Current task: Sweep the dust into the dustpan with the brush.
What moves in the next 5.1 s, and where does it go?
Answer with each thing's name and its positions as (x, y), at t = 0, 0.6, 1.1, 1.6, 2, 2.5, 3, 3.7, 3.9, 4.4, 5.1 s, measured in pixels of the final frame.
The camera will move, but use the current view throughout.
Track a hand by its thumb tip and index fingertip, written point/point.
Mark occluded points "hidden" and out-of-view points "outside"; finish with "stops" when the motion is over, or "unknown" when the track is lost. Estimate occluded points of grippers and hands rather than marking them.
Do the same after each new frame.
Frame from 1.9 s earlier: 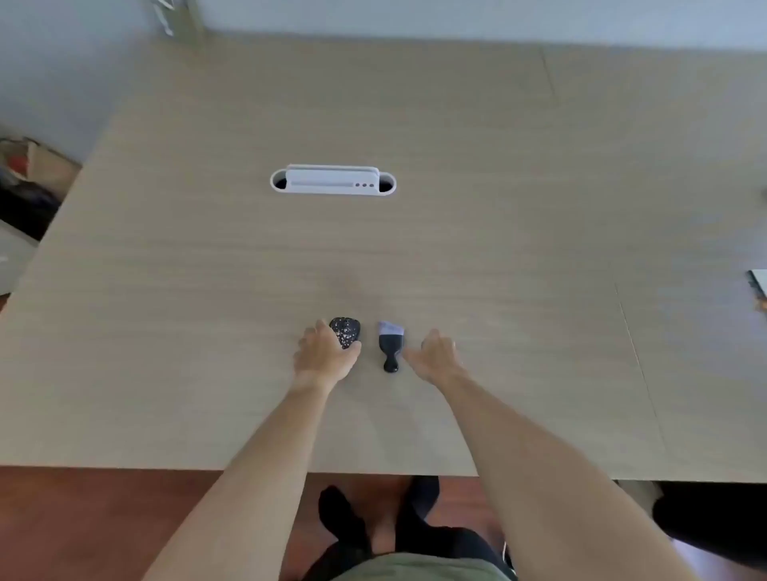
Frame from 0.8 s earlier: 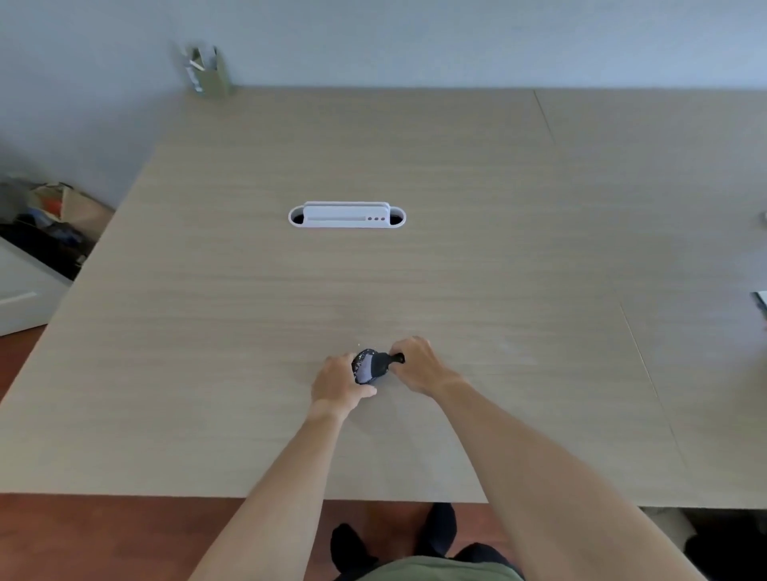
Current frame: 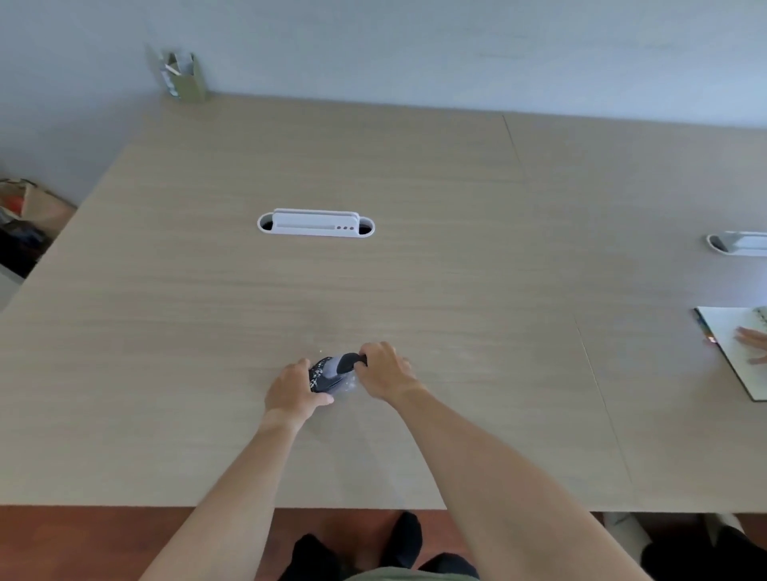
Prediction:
small black brush with pale bristles: (346, 363) (340, 355) (337, 352) (336, 348) (346, 360) (345, 370) (354, 370) (332, 372) (351, 359) (342, 378) (356, 372)
left hand: (331, 400)/(312, 380) (328, 402)/(315, 379) (329, 402)/(314, 378) (327, 403)/(309, 372) (327, 401)/(310, 371) (318, 397)/(310, 377) (318, 393)/(303, 376) (309, 400)/(322, 358) (319, 408)/(322, 361) (322, 414)/(320, 368) (306, 387)/(341, 356)
right hand: (365, 365)/(363, 370) (358, 356)/(351, 360) (356, 353)/(350, 357) (355, 351)/(354, 358) (370, 364)/(366, 369) (365, 372)/(359, 376) (370, 370)/(368, 369) (352, 378)/(350, 384) (365, 362)/(361, 362) (361, 381)/(353, 381) (374, 376)/(368, 375)

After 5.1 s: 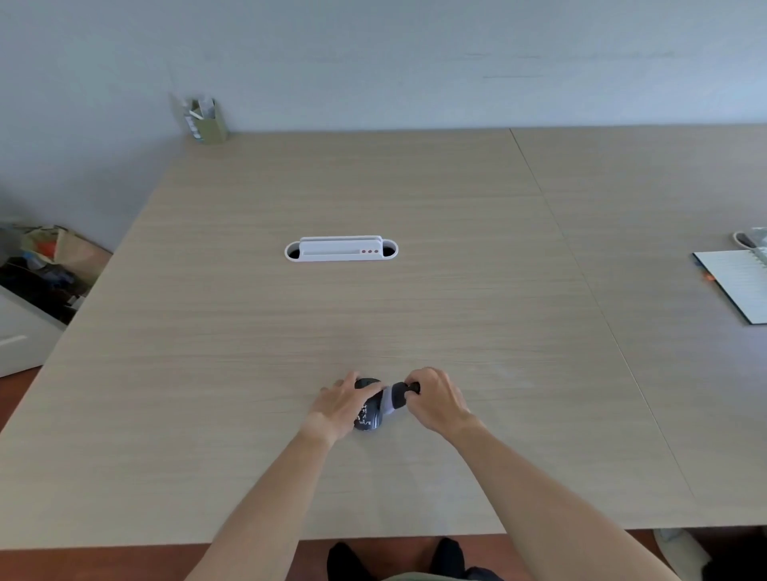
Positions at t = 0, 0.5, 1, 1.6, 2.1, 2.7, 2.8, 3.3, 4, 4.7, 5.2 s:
small black brush with pale bristles: (399, 394) (384, 396) (385, 402) (407, 395) (375, 406) (395, 378) (381, 390) (375, 400) (382, 400) (380, 402) (400, 388)
left hand: (348, 413)/(381, 379) (351, 422)/(370, 385) (358, 426)/(359, 388) (354, 423)/(356, 395) (356, 427)/(355, 404) (359, 434)/(352, 405) (360, 435)/(352, 407) (357, 437)/(352, 407) (347, 427)/(361, 397) (388, 421)/(350, 394) (388, 421)/(351, 392)
right hand: (417, 398)/(411, 397) (404, 400)/(394, 400) (405, 406)/(397, 410) (425, 396)/(417, 394) (394, 406)/(383, 401) (409, 384)/(402, 378) (398, 393)/(389, 389) (393, 402)/(385, 405) (402, 406)/(394, 406) (398, 404)/(398, 414) (412, 388)/(411, 395)

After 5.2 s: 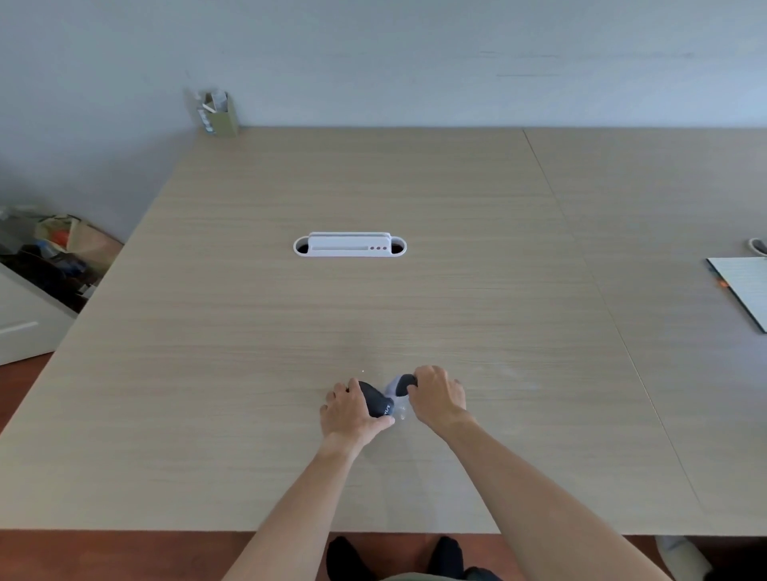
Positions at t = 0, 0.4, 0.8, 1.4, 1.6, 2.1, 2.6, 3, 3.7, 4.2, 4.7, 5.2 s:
small black brush with pale bristles: (405, 385) (399, 383) (388, 382) (400, 379) (379, 395) (386, 391) (389, 379) (380, 387) (377, 393) (401, 386) (389, 401) (400, 386)
left hand: (392, 418)/(356, 388) (383, 431)/(366, 379) (396, 418)/(355, 384) (382, 427)/(351, 391) (377, 422)/(353, 397) (374, 425)/(351, 402) (373, 430)/(356, 404) (370, 431)/(360, 406) (367, 432)/(354, 391) (369, 432)/(356, 402) (369, 431)/(357, 402) (370, 426)/(354, 397)
right hand: (418, 385)/(417, 392) (415, 386)/(416, 395) (403, 389)/(409, 398) (414, 379)/(415, 389) (397, 396)/(401, 407) (401, 392)/(401, 400) (404, 382)/(409, 393) (397, 389)/(402, 402) (395, 395)/(404, 404) (417, 390)/(419, 401) (408, 401)/(405, 406) (413, 387)/(411, 390)

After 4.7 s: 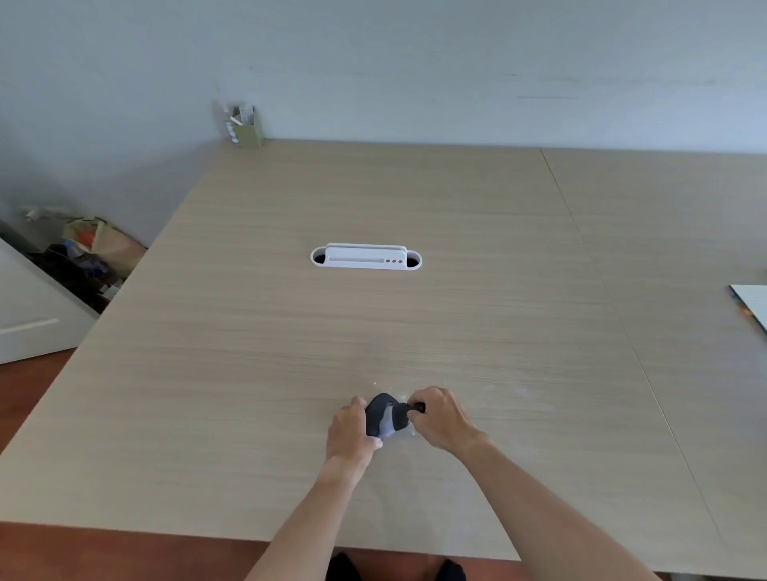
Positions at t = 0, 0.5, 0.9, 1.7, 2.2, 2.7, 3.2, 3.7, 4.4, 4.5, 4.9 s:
small black brush with pale bristles: (400, 414) (412, 400) (403, 402) (401, 420) (396, 412) (418, 398) (404, 393) (406, 404) (407, 415) (411, 405) (406, 405)
left hand: (379, 444)/(368, 414) (380, 440)/(365, 409) (372, 447)/(375, 395) (394, 436)/(378, 403) (389, 446)/(370, 409) (378, 452)/(368, 412) (375, 454)/(369, 422) (371, 453)/(367, 423) (358, 445)/(365, 422) (354, 440)/(364, 421) (350, 433)/(367, 419)
right hand: (420, 415)/(416, 420) (426, 402)/(423, 405) (416, 402)/(416, 409) (419, 416)/(411, 416) (418, 409)/(406, 407) (433, 396)/(424, 388) (417, 396)/(411, 399) (422, 407)/(416, 413) (426, 413)/(414, 412) (429, 406)/(421, 405) (421, 406)/(413, 406)

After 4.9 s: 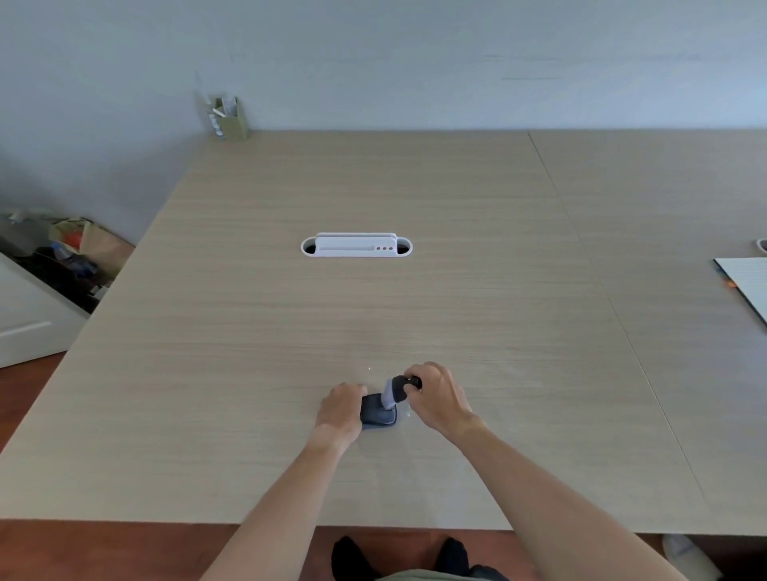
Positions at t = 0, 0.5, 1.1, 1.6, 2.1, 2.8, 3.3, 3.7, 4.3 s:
small black brush with pale bristles: (400, 387) (387, 399) (405, 390) (388, 393) (393, 382) (387, 380) (403, 378) stops
left hand: (347, 417)/(363, 403) (377, 418)/(370, 397) (378, 430)/(362, 385) (384, 429)/(360, 388) (374, 439)/(363, 384) (384, 434)/(358, 381) (389, 423)/(361, 401) (389, 427)/(362, 404) (376, 438)/(363, 405)
right hand: (415, 387)/(407, 388) (405, 399)/(396, 401) (420, 387)/(411, 387) (403, 395)/(394, 395) (405, 383)/(398, 384) (401, 383)/(404, 394) (418, 377)/(411, 379) (415, 380)/(405, 377) (411, 376)/(409, 381)

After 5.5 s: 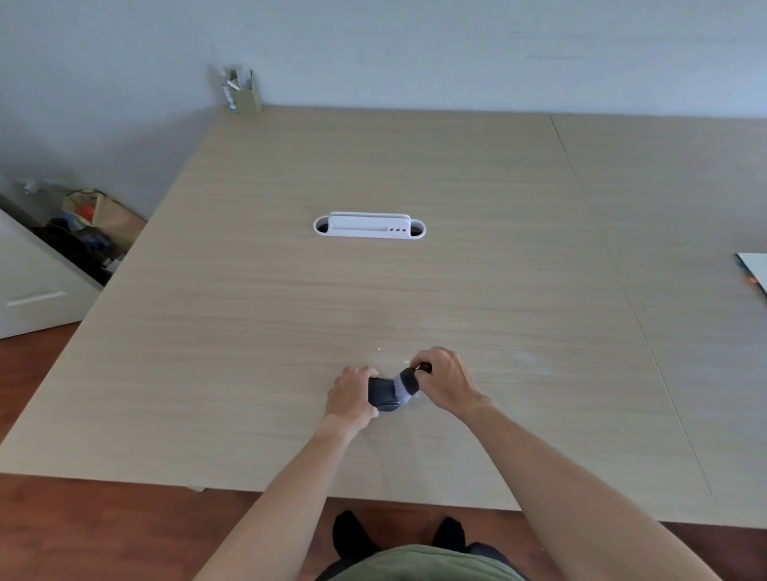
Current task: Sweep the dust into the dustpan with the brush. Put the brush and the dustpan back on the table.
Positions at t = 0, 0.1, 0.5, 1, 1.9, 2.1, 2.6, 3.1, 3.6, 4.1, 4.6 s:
small black brush with pale bristles: (410, 380) (407, 383) (408, 374) (403, 364) (398, 365) (411, 362) (408, 362) (414, 356) (400, 383) (446, 375) (435, 388)
left hand: (374, 412)/(379, 377) (374, 412)/(378, 376) (365, 407)/(380, 373) (395, 406)/(366, 380) (409, 406)/(380, 370) (405, 411)/(377, 370) (391, 422)/(377, 351) (391, 422)/(375, 345) (391, 421)/(379, 352) (393, 422)/(384, 362) (394, 423)/(385, 365)
right hand: (427, 377)/(413, 374) (424, 379)/(409, 377) (422, 372)/(415, 375) (417, 363)/(413, 367) (413, 366)/(411, 375) (426, 360)/(425, 369) (420, 365)/(426, 379) (425, 355)/(425, 365) (416, 382)/(410, 387) (459, 401)/(459, 406) (437, 417)/(444, 423)

